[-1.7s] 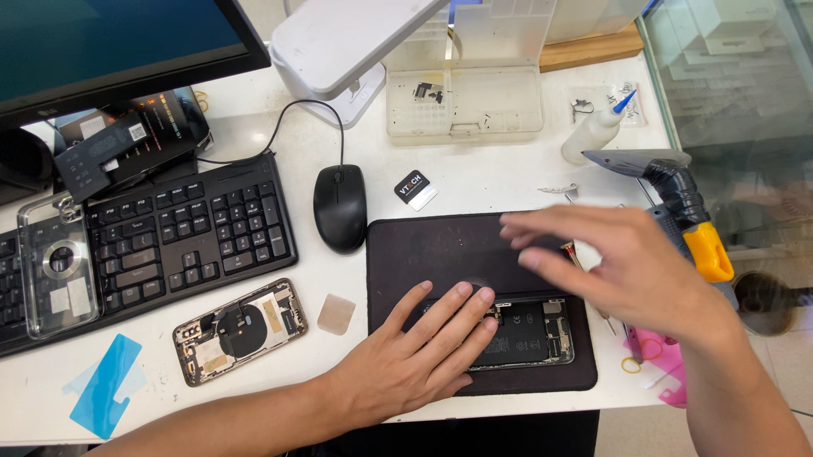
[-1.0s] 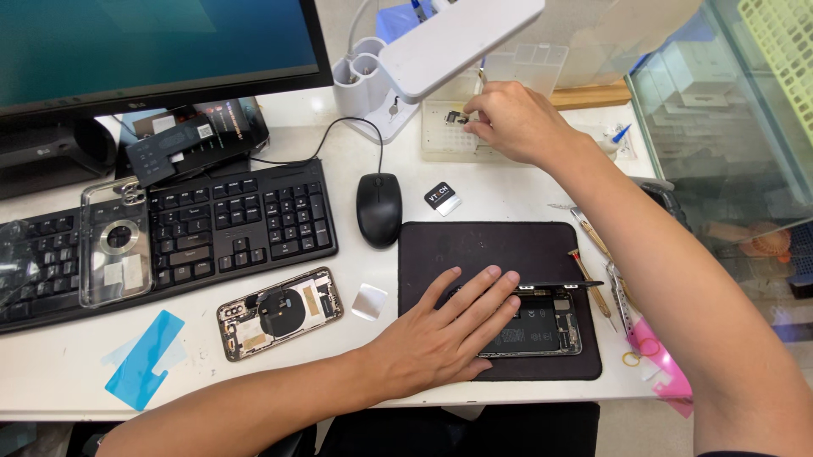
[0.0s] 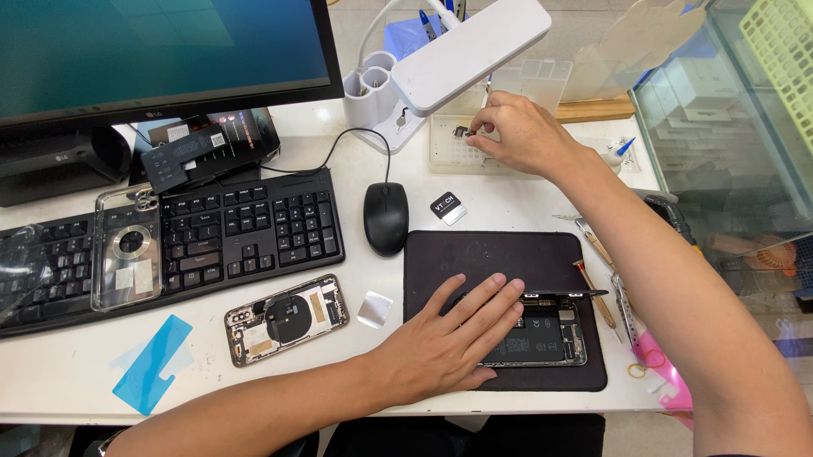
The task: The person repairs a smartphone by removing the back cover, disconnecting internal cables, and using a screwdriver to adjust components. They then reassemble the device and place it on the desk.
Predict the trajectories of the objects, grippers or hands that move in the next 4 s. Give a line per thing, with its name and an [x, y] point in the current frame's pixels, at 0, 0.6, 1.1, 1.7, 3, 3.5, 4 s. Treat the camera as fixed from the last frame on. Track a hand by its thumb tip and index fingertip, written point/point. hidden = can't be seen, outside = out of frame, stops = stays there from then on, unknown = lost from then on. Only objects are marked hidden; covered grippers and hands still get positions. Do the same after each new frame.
small black metal bracket: [462, 132] [462, 131] [491, 110] [602, 352] [516, 322] [513, 318] [511, 317]
left hand: [488, 379]/[514, 309] [488, 382]/[513, 308] [490, 382]/[516, 307] [499, 381]/[520, 301] [500, 371]/[512, 290] [499, 372]/[497, 310] [500, 374]/[494, 311]
right hand: [462, 143]/[469, 133] [464, 137]/[465, 134] [500, 103]/[506, 102] [623, 358]/[627, 339] [540, 342]/[524, 311] [523, 324]/[515, 303] [519, 324]/[511, 308]

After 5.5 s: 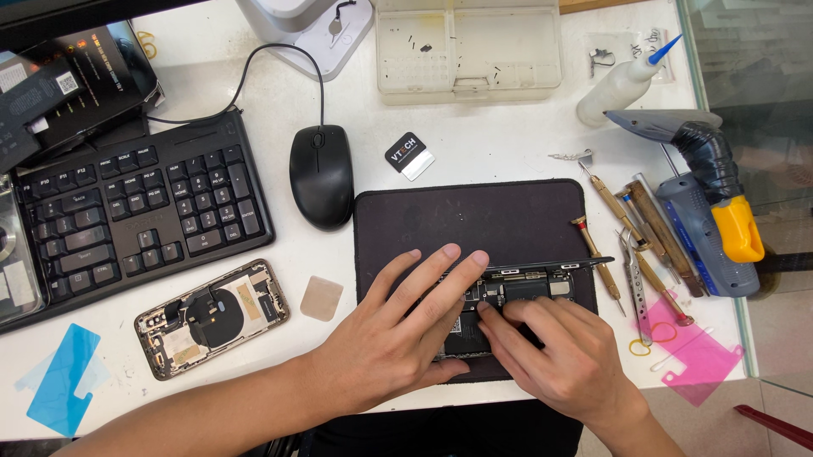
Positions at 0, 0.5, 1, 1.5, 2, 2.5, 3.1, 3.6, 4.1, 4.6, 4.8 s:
left hand: [462, 380]/[461, 296] [461, 378]/[459, 296] [462, 380]/[457, 299] [460, 378]/[457, 295] [462, 380]/[458, 301] [461, 378]/[459, 296] [463, 381]/[457, 303] [466, 382]/[460, 304] [465, 381]/[461, 302] [466, 386]/[454, 314] [475, 395]/[460, 320]
right hand: [488, 328]/[484, 310] [478, 329]/[478, 314] [487, 330]/[483, 311] [487, 332]/[482, 311] [491, 332]/[487, 309] [497, 326]/[493, 300] [492, 327]/[490, 300] [493, 326]/[490, 298] [492, 335]/[484, 306] [670, 297]/[676, 275] [631, 290]/[641, 264]

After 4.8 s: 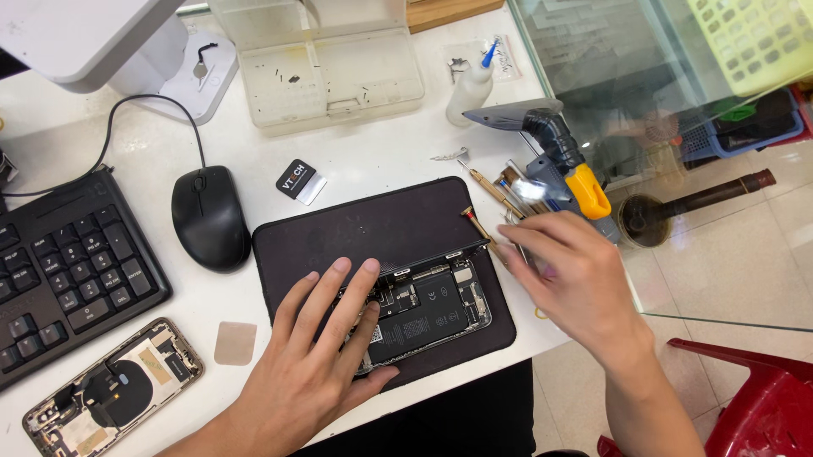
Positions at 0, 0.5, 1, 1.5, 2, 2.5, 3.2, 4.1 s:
gold screwdriver with red band: [493, 245] [532, 236] [585, 206] [334, 4] [291, 21] [311, 17] [447, 316] [439, 313]
left hand: [397, 379]/[369, 313] [389, 377]/[362, 311] [393, 376]/[361, 309] [386, 370]/[355, 308] [384, 370]/[351, 306] [383, 366]/[355, 308] [376, 358]/[361, 314] [378, 345]/[369, 304]
right hand: [505, 250]/[506, 226] [517, 240]/[520, 214] [565, 207]/[584, 191] outside [282, 14]/[283, 9] [297, 8]/outside [449, 323]/[463, 285] [435, 319]/[444, 284]

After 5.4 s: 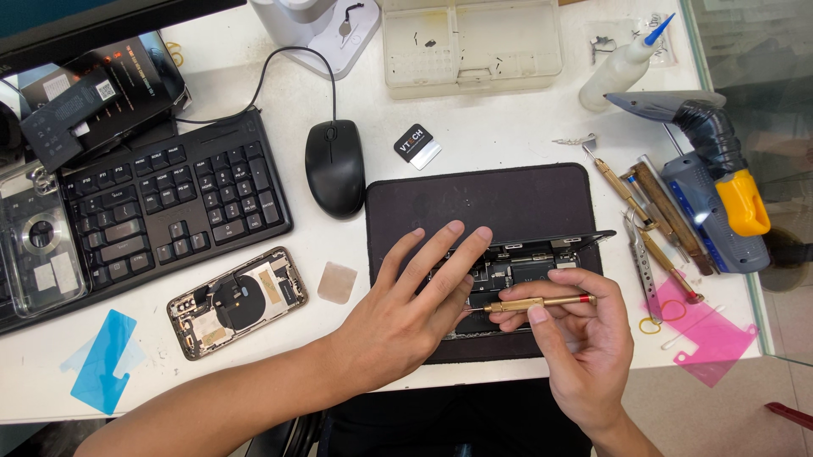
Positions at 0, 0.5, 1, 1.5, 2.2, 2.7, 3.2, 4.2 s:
gold screwdriver with red band: [532, 303] [533, 302] [532, 303] [558, 308] [564, 282] [562, 279] [565, 280] [559, 292]
right hand: [536, 305]/[552, 272] [538, 305]/[553, 272] [537, 305]/[553, 272] [566, 303]/[601, 257] [573, 280]/[599, 263] [565, 276]/[592, 261] [568, 277]/[595, 261] [555, 290]/[591, 277]

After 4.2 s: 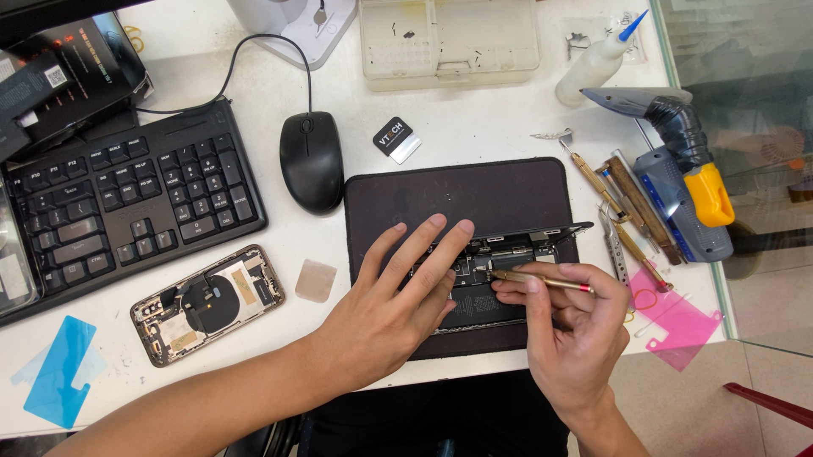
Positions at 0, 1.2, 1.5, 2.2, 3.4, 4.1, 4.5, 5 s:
gold screwdriver with red band: [536, 281] [504, 266] [500, 266] [506, 266] [504, 268] [521, 281] [511, 278] [508, 279]
right hand: [533, 279]/[566, 265] [493, 280]/[483, 257] [501, 278]/[488, 250] [489, 270]/[487, 250] [487, 268]/[485, 251] [521, 283]/[577, 230] [507, 279]/[554, 225] [506, 280]/[550, 226]

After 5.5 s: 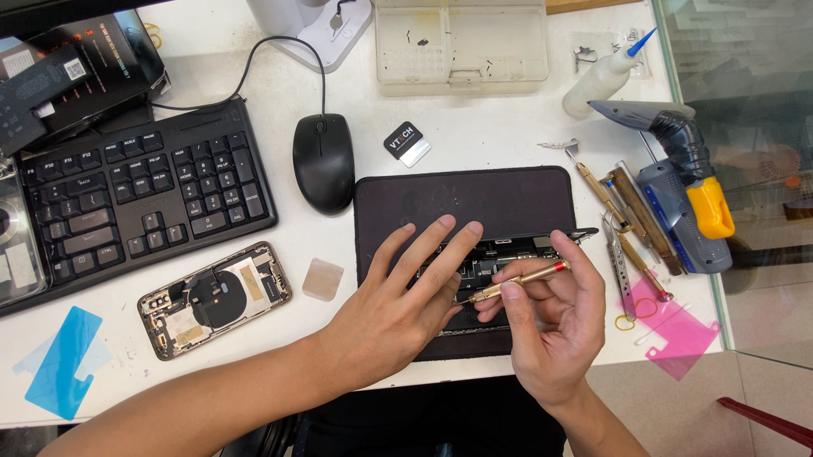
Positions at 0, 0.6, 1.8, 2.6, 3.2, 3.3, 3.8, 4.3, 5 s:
gold screwdriver with red band: [514, 283] [513, 285] [501, 290] [499, 281] [509, 287] [541, 300] [517, 291] stops
right hand: [514, 283]/[556, 233] [508, 286]/[537, 256] [490, 301]/[481, 284] [462, 282]/[478, 270] [486, 284]/[501, 266] [516, 295]/[571, 262] [504, 292]/[562, 246] [501, 293]/[554, 245] [500, 292]/[553, 244]

